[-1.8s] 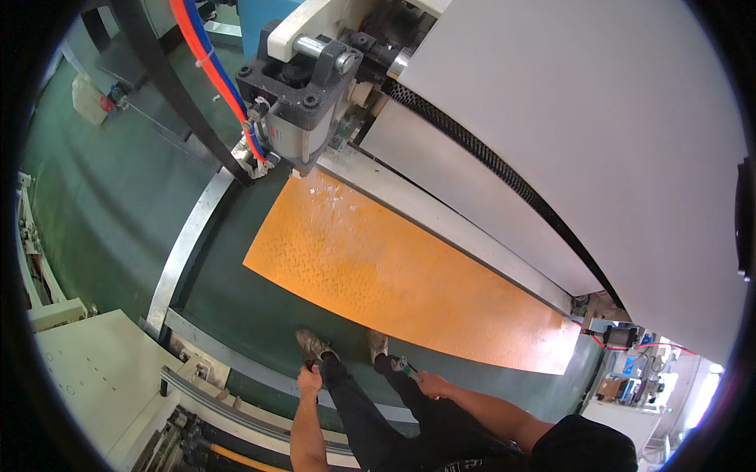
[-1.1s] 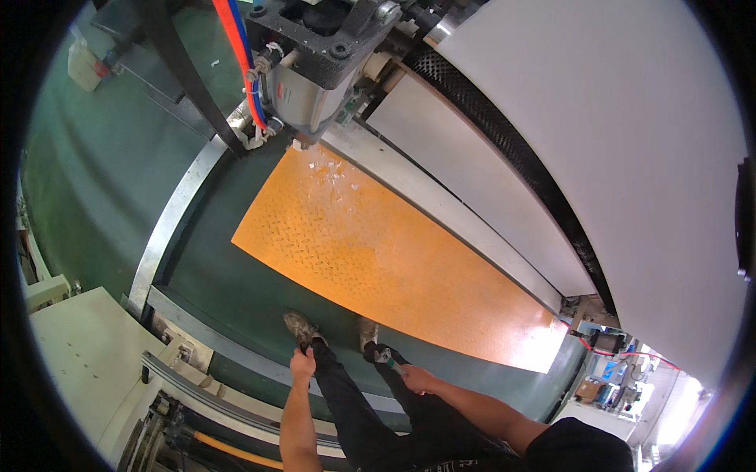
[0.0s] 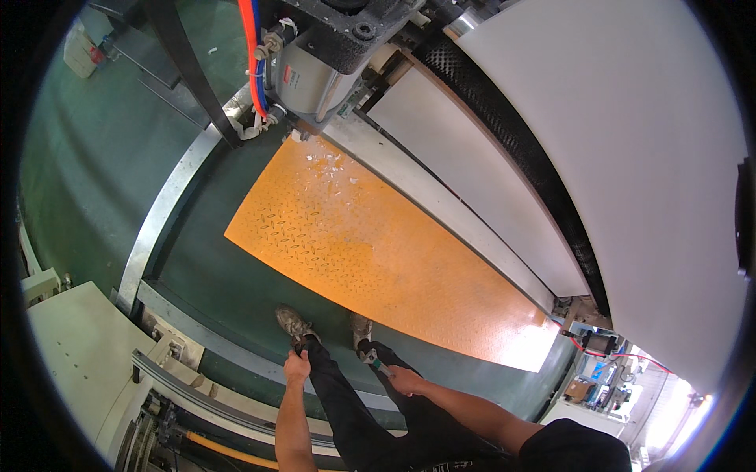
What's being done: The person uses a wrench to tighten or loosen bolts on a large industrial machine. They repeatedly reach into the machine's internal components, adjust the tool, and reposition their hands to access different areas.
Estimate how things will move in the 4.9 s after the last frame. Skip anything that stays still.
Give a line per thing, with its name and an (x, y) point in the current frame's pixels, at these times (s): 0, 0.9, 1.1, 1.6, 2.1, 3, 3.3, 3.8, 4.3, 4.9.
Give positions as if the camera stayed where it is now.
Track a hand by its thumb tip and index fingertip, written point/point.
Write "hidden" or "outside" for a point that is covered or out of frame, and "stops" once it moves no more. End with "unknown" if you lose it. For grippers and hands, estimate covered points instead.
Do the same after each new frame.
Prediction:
silver wrench with green grip: (380, 367) (379, 365) (380, 364) (411, 375) (496, 374) (508, 436) (522, 432) (557, 401) (560, 392) (556, 390)
black adjustable wrench: (298, 349) (304, 348) (308, 347) (285, 373) (405, 383) (531, 365) (545, 362) (549, 379) (536, 403) (505, 422)
left hand: (305, 351)/(294, 355) (311, 349)/(300, 352) (314, 347)/(303, 351) (297, 364)/(287, 364) (421, 340)/(405, 341) (532, 369)/(524, 369) (545, 366)/(538, 368) (552, 380)/(543, 382) (543, 399)/(532, 401) (515, 414)/(502, 416)
right hand: (391, 375)/(390, 375) (389, 375)/(388, 376) (389, 374)/(388, 374) (409, 378)/(404, 378) (471, 381)/(471, 386) (486, 432)/(490, 432) (501, 429)/(505, 429) (541, 402)/(542, 402) (547, 394)/(548, 395) (547, 388)/(548, 391)

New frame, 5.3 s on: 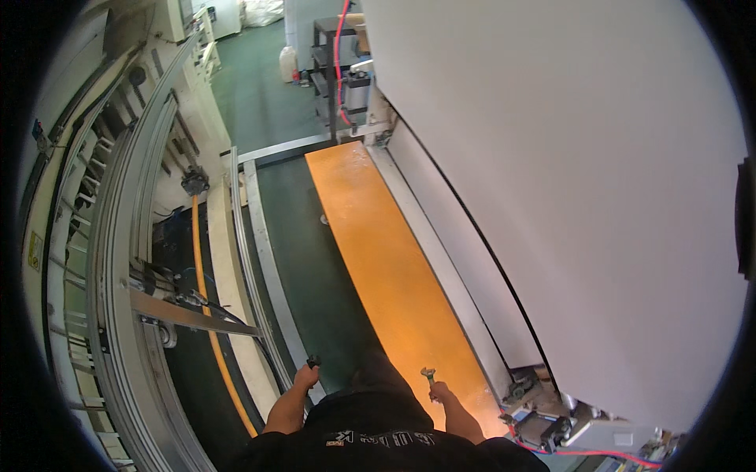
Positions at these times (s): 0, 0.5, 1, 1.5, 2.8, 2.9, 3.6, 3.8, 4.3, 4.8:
silver wrench with green grip: (431, 380) (399, 300) (342, 198) (325, 148) (354, 29) (353, 26) (358, 21) (358, 21) hidden hidden
black adjustable wrench: (312, 365) (277, 289) (248, 238) (237, 173) (233, 136) (233, 134) (293, 119) (314, 127) (354, 146) (382, 159)
left hand: (320, 367)/(313, 371) (281, 286)/(280, 296) (254, 232)/(254, 241) (243, 166)/(243, 173) (236, 133)/(237, 137) (235, 131)/(237, 135) (291, 119)/(295, 122) (285, 139)/(287, 143) (250, 190)/(249, 192) (280, 157)/(279, 161)
right hand: (431, 387)/(432, 391) (395, 298)/(396, 299) (346, 199)/(345, 201) (327, 158)/(326, 161) (325, 32)/(330, 36) (318, 37)/(325, 39) (296, 118)/(292, 121) (314, 125)/(311, 129) (355, 143)/(353, 146) (382, 154)/(380, 157)

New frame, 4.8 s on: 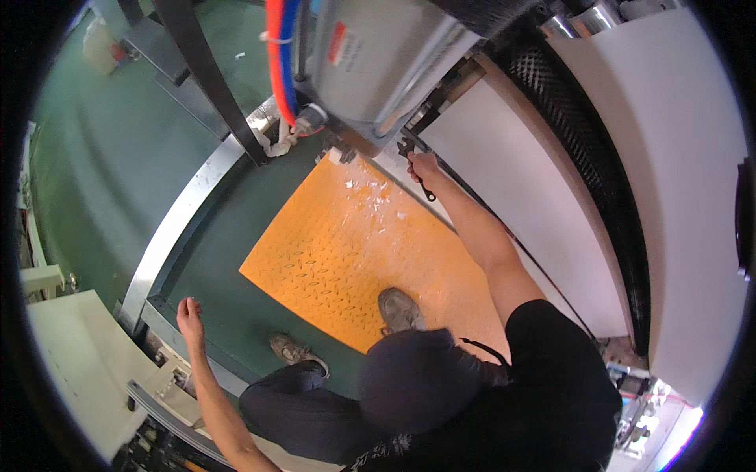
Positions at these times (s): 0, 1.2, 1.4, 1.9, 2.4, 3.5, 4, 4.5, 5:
black adjustable wrench: (417, 169) (392, 154) (388, 153) (377, 148) (396, 152) (386, 152) (381, 152) (379, 151) (373, 152)
left hand: (189, 299)/(194, 302) (231, 314)/(238, 315) (233, 313)/(242, 314) (234, 320)/(243, 321) (240, 330)/(248, 331) (249, 323)/(256, 325) (257, 321)/(265, 323) (267, 315)/(275, 316) (257, 281)/(265, 283)
right hand: (408, 152)/(409, 165) (388, 137)/(387, 147) (385, 135)/(384, 146) (379, 130)/(375, 140) (392, 135)/(391, 149) (383, 131)/(382, 145) (383, 129)/(380, 144) (380, 127)/(375, 142) (377, 134)/(379, 147)

